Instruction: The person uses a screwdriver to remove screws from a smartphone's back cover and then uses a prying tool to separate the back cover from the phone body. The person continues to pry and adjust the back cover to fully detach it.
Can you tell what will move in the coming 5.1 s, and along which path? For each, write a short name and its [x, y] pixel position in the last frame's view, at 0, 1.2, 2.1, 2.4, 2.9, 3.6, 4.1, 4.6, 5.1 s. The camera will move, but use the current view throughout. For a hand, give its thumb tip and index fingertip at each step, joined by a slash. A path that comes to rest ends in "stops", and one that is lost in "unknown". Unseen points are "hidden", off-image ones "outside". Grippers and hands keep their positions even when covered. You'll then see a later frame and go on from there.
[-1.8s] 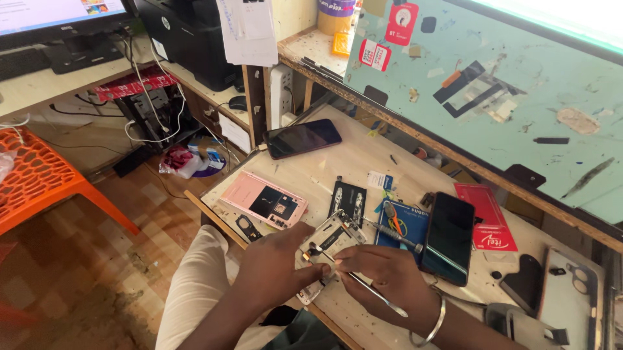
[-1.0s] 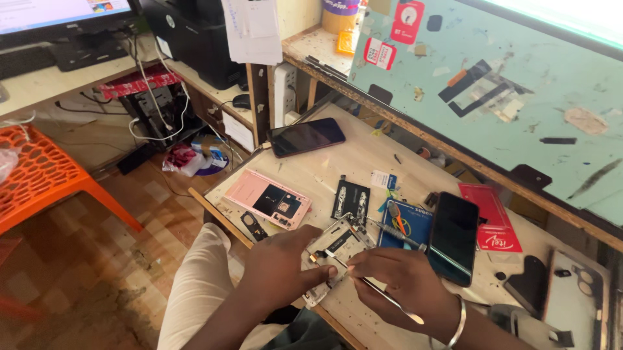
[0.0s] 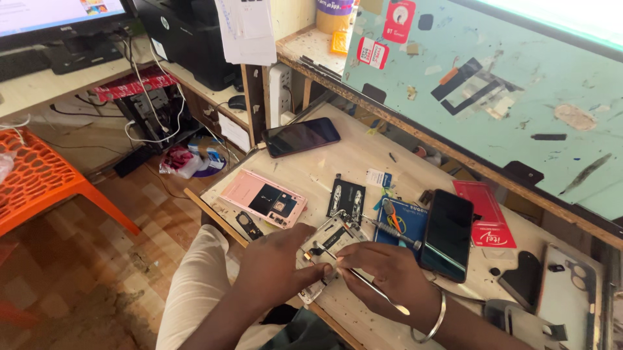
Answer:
opened white smartphone frame: [328, 250] [344, 263] [332, 234] [331, 233] [334, 235] [336, 235] [337, 236] [337, 239] [333, 239]
metal prying tool: [366, 282] [392, 282] [388, 292] [384, 286] [386, 280] [388, 282] [385, 284] [377, 279] [374, 278]
pink phone back cover: [264, 199] [264, 199] [265, 187] [263, 182] [266, 179] [269, 180] [273, 183] stops
left hand: [328, 271]/[310, 233] [329, 225]/[316, 219] [319, 215]/[312, 196] [320, 214]/[307, 191] [322, 216]/[310, 196] [324, 212]/[311, 189] [325, 217]/[313, 196] [326, 221]/[317, 202] [324, 222]/[317, 202]
right hand: [342, 277]/[343, 266] [358, 285]/[361, 282] [360, 278]/[356, 268] [358, 276]/[354, 263] [360, 275]/[359, 262] [361, 274]/[357, 264] [356, 273]/[354, 264] [349, 268]/[348, 259] [347, 269]/[345, 259]

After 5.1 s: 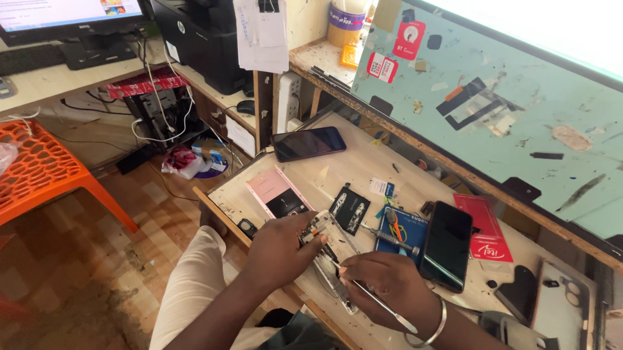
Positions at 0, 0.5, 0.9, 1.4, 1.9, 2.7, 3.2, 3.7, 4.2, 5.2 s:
metal prying tool: [374, 297] [376, 303] [385, 309] [386, 313] [380, 304] [388, 305] [388, 305] [374, 290] [385, 291] [383, 284]
left hand: [326, 237]/[319, 215] [326, 239]/[320, 219] [326, 236]/[319, 217] [327, 236]/[318, 213] [327, 236]/[319, 215] [325, 235]/[316, 216] [327, 235]/[321, 219] [314, 224]/[318, 211] stops
right hand: [347, 286]/[345, 276] [349, 290]/[345, 280] [361, 299]/[356, 289] [361, 299]/[355, 291] [349, 287]/[349, 280] [358, 295]/[356, 283] [356, 292]/[355, 282] [345, 279]/[347, 269] [353, 279]/[351, 270] [359, 276]/[358, 270]

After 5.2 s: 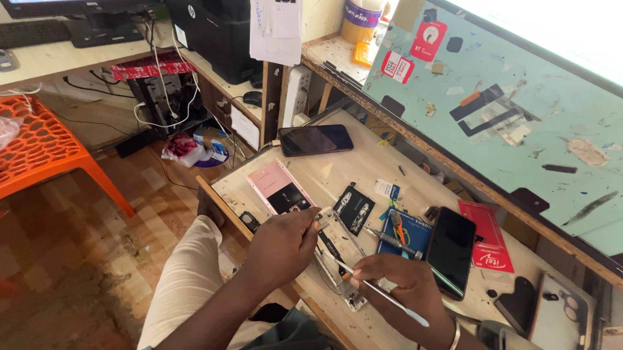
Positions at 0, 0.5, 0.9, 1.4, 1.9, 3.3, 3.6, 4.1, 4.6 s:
opened white smartphone frame: [339, 255] [338, 251] [338, 254] [337, 258] [335, 259] [336, 227] [340, 222] [343, 221] [346, 221]
metal prying tool: [382, 293] [374, 289] [380, 292] [370, 290] [372, 293] [387, 282] [382, 276] [378, 288] [384, 277]
left hand: [317, 223]/[321, 212] [316, 220]/[320, 210] [317, 222]/[322, 211] [319, 226]/[321, 214] [317, 226]/[324, 214] [323, 256]/[314, 205] [320, 254]/[317, 209] [310, 248]/[318, 205] [313, 245]/[322, 203]
right hand: [358, 283]/[357, 276] [350, 280]/[356, 275] [350, 276]/[356, 271] [343, 278]/[350, 271] [342, 280]/[347, 275] [359, 261]/[360, 250] [357, 264]/[357, 253] [352, 270]/[351, 258] [356, 265]/[356, 253]

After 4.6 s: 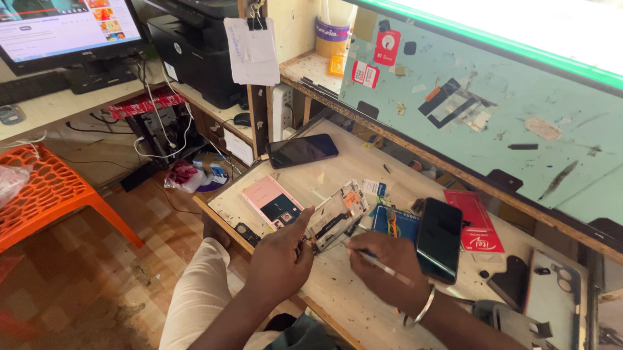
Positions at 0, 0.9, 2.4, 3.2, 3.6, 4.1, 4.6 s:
metal prying tool: [378, 264] [372, 268] [378, 252] [379, 249] [373, 253] [378, 249] [377, 255]
right hand: [351, 257]/[349, 246] [347, 259]/[346, 252] [346, 249]/[348, 244] [349, 243]/[346, 240] [343, 250]/[347, 248] stops

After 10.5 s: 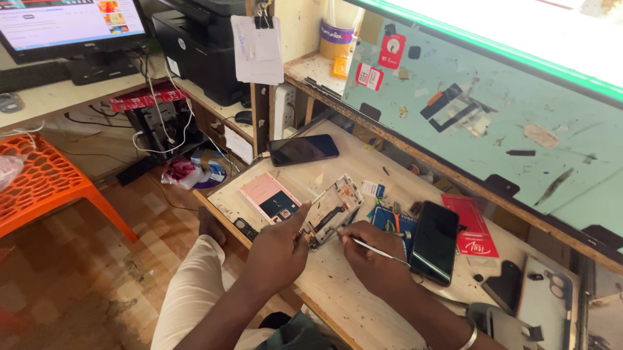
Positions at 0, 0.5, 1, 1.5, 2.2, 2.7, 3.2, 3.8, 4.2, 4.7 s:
right hand: [344, 241]/[343, 233] [343, 241]/[344, 234] [342, 241]/[342, 233] [343, 238]/[344, 234] [342, 247]/[340, 240] [342, 246]/[342, 241] [346, 242]/[344, 238] [342, 251]/[342, 246] [344, 242]/[344, 237] [342, 244]/[343, 237]

